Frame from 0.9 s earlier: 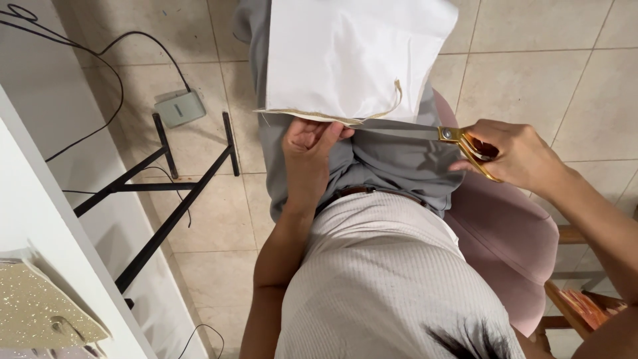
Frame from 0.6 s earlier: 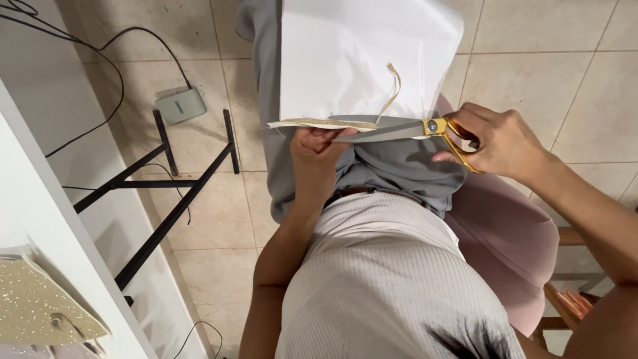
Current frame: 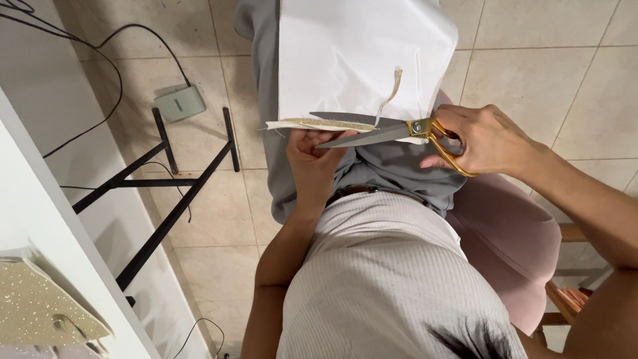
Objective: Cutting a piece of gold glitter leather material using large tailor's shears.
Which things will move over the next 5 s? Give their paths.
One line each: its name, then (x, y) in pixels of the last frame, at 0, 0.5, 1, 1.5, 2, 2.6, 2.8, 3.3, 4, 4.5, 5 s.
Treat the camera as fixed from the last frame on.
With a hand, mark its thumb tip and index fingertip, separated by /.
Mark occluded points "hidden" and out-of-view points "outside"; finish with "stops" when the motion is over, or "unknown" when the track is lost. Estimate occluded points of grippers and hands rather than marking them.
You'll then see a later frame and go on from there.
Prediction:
gold-handled tailor's shears: (410, 128) (409, 127) (407, 130) (467, 170) (389, 133) (391, 131) (403, 130) (443, 149) (407, 126) (401, 129) (391, 129)
white-lined gold glitter leather piece: (361, 61) (363, 61) (367, 63) (363, 51) (361, 55) (365, 54) (368, 56) (361, 62) (371, 64) (373, 67) (377, 68)
left hand: (351, 135)/(326, 140) (351, 143)/(336, 146) (360, 136)/(327, 164) (349, 123)/(323, 103) (350, 128)/(337, 110) (327, 122)/(319, 119) (322, 122)/(322, 123) (315, 124)/(320, 123) (333, 144)/(335, 137) (336, 149)/(335, 144) (350, 155)/(349, 145)
right hand: (423, 169)/(438, 136) (423, 168)/(445, 135) (417, 165)/(446, 143) (440, 205)/(444, 198) (368, 180)/(355, 125) (367, 175)/(358, 124) (388, 177)/(369, 137) (464, 193)/(464, 168) (418, 161)/(439, 127) (413, 161)/(440, 132) (406, 163)/(432, 128)

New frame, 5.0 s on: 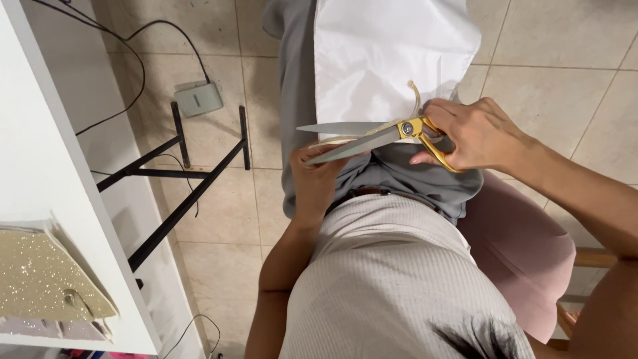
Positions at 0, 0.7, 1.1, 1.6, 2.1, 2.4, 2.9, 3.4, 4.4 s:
gold-handled tailor's shears: (401, 130) (496, 129) (379, 138) (372, 124) (418, 140) (442, 138) (431, 131) (408, 120) (390, 122)
white-lined gold glitter leather piece: (391, 66) (380, 59) (383, 57) (385, 54) (380, 60) (379, 64) (385, 64) (391, 60) (394, 57)
left hand: (360, 150)/(359, 140) (330, 119)/(334, 122) (331, 122)/(326, 121) (321, 111)/(315, 108) (308, 121)/(313, 119) (306, 122)/(311, 121) (318, 127)/(324, 129) (333, 142)/(330, 137) (341, 143)/(341, 139)
right hand: (414, 163)/(441, 130) (479, 168)/(481, 163) (358, 185)/(343, 162) (353, 167)/(343, 124) (431, 177)/(435, 155) (460, 181)/(481, 163) (448, 173)/(465, 150) (425, 156)/(443, 121) (410, 157)/(428, 120)

